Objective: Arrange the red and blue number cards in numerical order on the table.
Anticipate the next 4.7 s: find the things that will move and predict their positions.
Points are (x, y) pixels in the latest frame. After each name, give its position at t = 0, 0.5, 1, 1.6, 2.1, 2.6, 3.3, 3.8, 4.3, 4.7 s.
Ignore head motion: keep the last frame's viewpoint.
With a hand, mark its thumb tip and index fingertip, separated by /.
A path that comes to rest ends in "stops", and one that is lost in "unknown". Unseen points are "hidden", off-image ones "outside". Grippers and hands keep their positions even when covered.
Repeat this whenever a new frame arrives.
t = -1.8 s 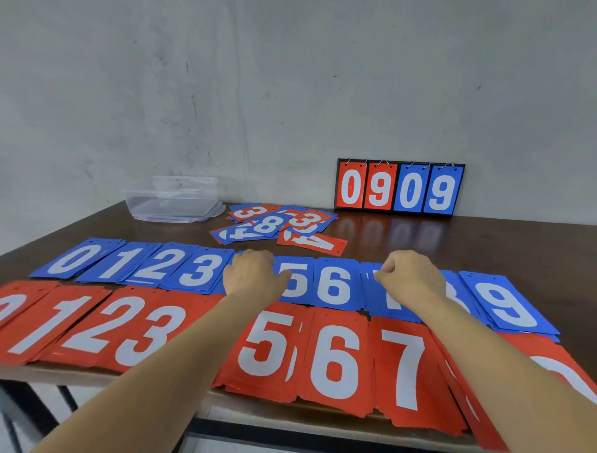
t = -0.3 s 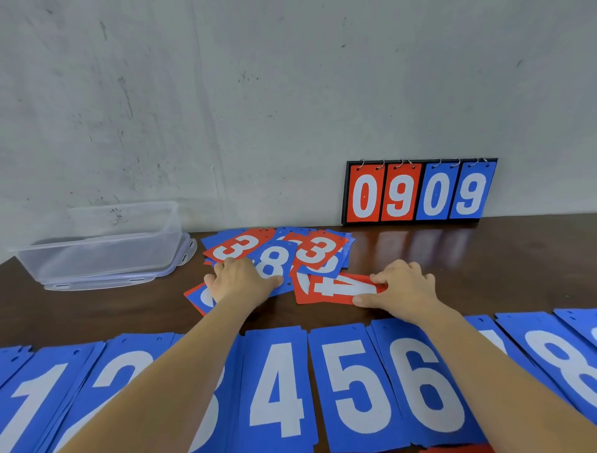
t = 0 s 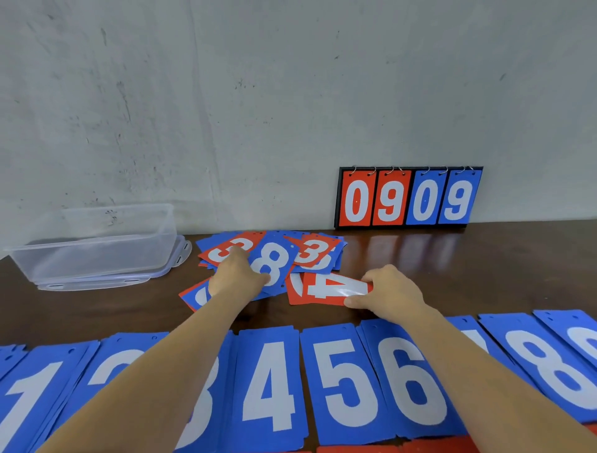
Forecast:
blue number 8 card: (271, 262) (247, 267) (192, 288) (106, 377) outside (354, 445) (565, 356) (532, 360) (540, 361) (540, 361)
red number 4 card: (336, 287) (375, 277) (377, 276) outside outside stops
left hand: (268, 273)/(244, 255) (233, 274)/(229, 268) (171, 313)/(171, 309) (72, 425)/(72, 423) outside outside outside (331, 452)/(292, 413) (255, 340)/(247, 333) (242, 284)/(232, 278)
right hand: (342, 298)/(361, 283) (391, 282)/(400, 273) (399, 240)/(402, 242) outside outside outside outside (589, 366)/outside (410, 308)/(418, 319) (325, 281)/(338, 278)

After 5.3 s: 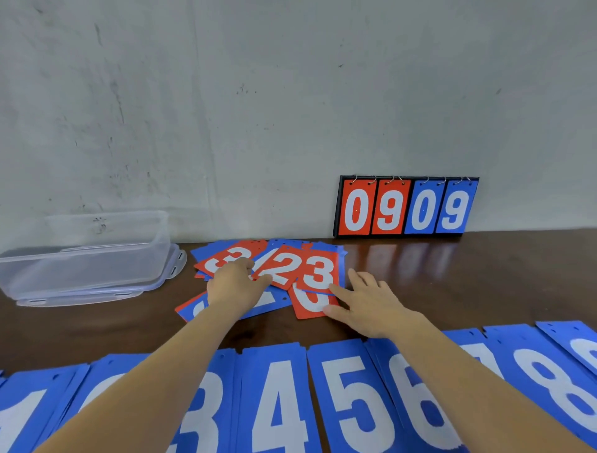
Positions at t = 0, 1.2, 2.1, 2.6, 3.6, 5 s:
red number 2 card: (283, 267) (280, 260) (220, 261) (118, 363) outside hidden
red number 3 card: (318, 271) (327, 268) (321, 245) (338, 267) (237, 452) outside
left hand: (269, 272)/(248, 259) (259, 266)/(254, 249) (202, 280)/(199, 294) (85, 396)/(91, 412) outside (217, 335)/(203, 311)
right hand: (324, 305)/(330, 281) (319, 287)/(341, 250) (348, 256)/(350, 254) (369, 320)/(367, 307) outside (341, 298)/(363, 289)

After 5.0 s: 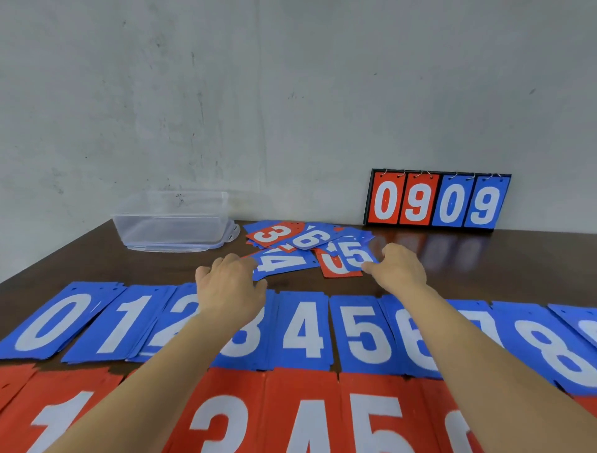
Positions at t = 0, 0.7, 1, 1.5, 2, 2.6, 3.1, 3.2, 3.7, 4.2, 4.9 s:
blue number 4 card: (282, 262) (281, 262) (286, 261) (288, 255) (281, 250) (274, 273) (295, 306) (299, 312) (301, 327) stops
blue number 5 card: (355, 253) (350, 247) (351, 247) (356, 243) (367, 231) (358, 235) (369, 304) (368, 309) (363, 323) (362, 329) (365, 332)
left hand: (263, 270)/(255, 255) (256, 261)/(244, 247) (288, 266)/(266, 248) (286, 257)/(269, 246) (268, 241)/(265, 239) (259, 280)/(248, 284) (279, 316)/(262, 315) (285, 319)/(269, 321) (283, 325)/(272, 316) (281, 320)/(274, 306) (252, 278)/(247, 275)
right hand: (361, 262)/(381, 258) (344, 259)/(367, 247) (348, 263)/(368, 239) (358, 260)/(374, 247) (360, 255)/(382, 236) (374, 229)/(372, 236) (380, 302)/(388, 304) (380, 304)/(388, 307) (380, 319)/(396, 323) (376, 319)/(391, 315) (391, 277)/(402, 285)

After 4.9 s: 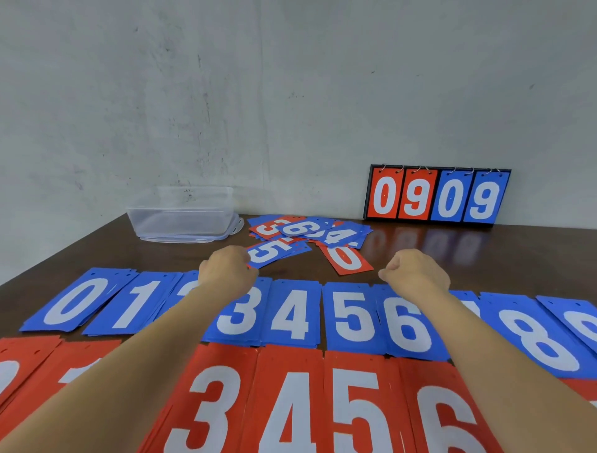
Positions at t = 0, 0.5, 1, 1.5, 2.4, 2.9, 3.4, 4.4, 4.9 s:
red number 0 card: (345, 258) (345, 258) (336, 255) (348, 251) (251, 243) (272, 241) (277, 241) (247, 240) (167, 255)
blue number 4 card: (340, 235) (340, 235) (340, 235) (340, 235) (346, 231) (351, 251) (359, 251) (346, 217) (297, 225)
left hand: (250, 266)/(246, 264) (247, 262)/(243, 260) (247, 258)/(241, 249) (248, 250)/(242, 242) (245, 245)/(243, 237) (269, 239)/(263, 235) (274, 239)/(266, 235) (242, 241)/(241, 236) (159, 260)/(159, 255)
right hand: (381, 268)/(391, 275) (354, 260)/(373, 261) (332, 266)/(352, 245) (351, 271)/(358, 236) (336, 243)/(347, 226) (361, 256)/(370, 267) (346, 258)/(369, 241) (360, 221)/(356, 213) (306, 231)/(300, 226)

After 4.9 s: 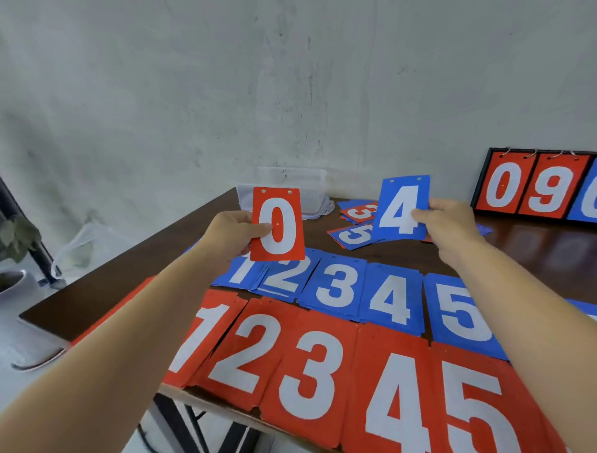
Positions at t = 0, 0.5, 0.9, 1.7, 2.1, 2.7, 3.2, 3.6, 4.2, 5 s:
red number 0 card: (277, 224) (211, 249) (162, 276) (147, 314) (138, 309) (138, 309) hidden hidden hidden hidden
blue number 4 card: (402, 208) (393, 279) (389, 293) stops
blue number 6 card: (399, 215) (399, 215) (399, 215) (399, 215) (399, 215) (399, 215) (397, 215) (396, 220) (433, 241) (429, 239)
left hand: (271, 227)/(271, 224) (205, 250)/(206, 247) (152, 276)/(154, 275) (139, 308)/(131, 284) (214, 287)/(216, 265) (314, 240)/(309, 225) (362, 243)/(339, 221) (359, 237)/(341, 225) (356, 234)/(339, 228) (349, 233)/(341, 225)
right hand: (413, 215)/(407, 209) (420, 284)/(423, 283) (405, 294)/(416, 279) (355, 287)/(367, 266) (364, 286)/(372, 267) (445, 251)/(444, 256) (396, 225)/(409, 204) (402, 221)/(400, 227) (457, 233)/(464, 230) (428, 244)/(446, 225)

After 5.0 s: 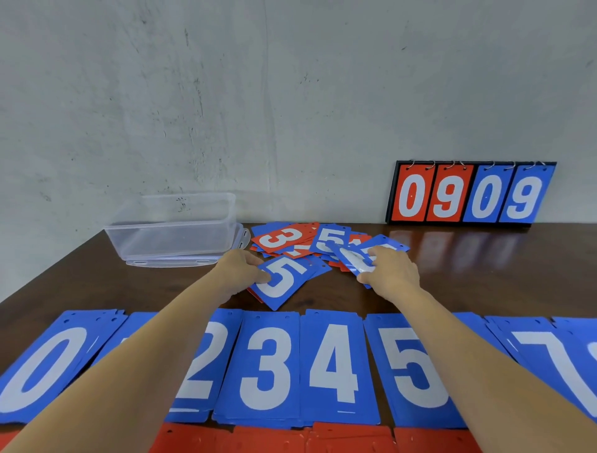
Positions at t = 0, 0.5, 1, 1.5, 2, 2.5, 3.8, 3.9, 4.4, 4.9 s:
blue number 5 card: (281, 277) (267, 272) (291, 258) (347, 279) (406, 343) (404, 357) (410, 370) stops
blue number 6 card: (356, 261) (361, 252) (365, 231) (432, 237) (537, 330) (462, 349) (458, 363) stops
red number 2 card: hidden (291, 284) (291, 284) (291, 284) (291, 284) (291, 284) (291, 284) (281, 278) (281, 268) (277, 277)
blue number 4 card: (386, 247) (386, 247) (386, 247) (386, 247) (386, 247) (386, 247) (386, 247) (376, 255) (370, 256) (372, 263)
left hand: (272, 276)/(262, 264) (255, 268)/(251, 269) (278, 276)/(280, 275) (331, 289)/(327, 302) (400, 350)/(383, 361) (394, 362)/(380, 372) (265, 281)/(247, 266) (268, 277)/(242, 259) (278, 280)/(258, 261) (275, 285)/(252, 261)
right hand: (359, 272)/(372, 247) (367, 272)/(383, 239) (387, 239)/(387, 241) (468, 249)/(470, 263) (596, 360)/outside (510, 368)/(549, 377) (384, 272)/(402, 276) (376, 267)/(396, 270) (353, 260)/(374, 250) (371, 275)/(376, 251)

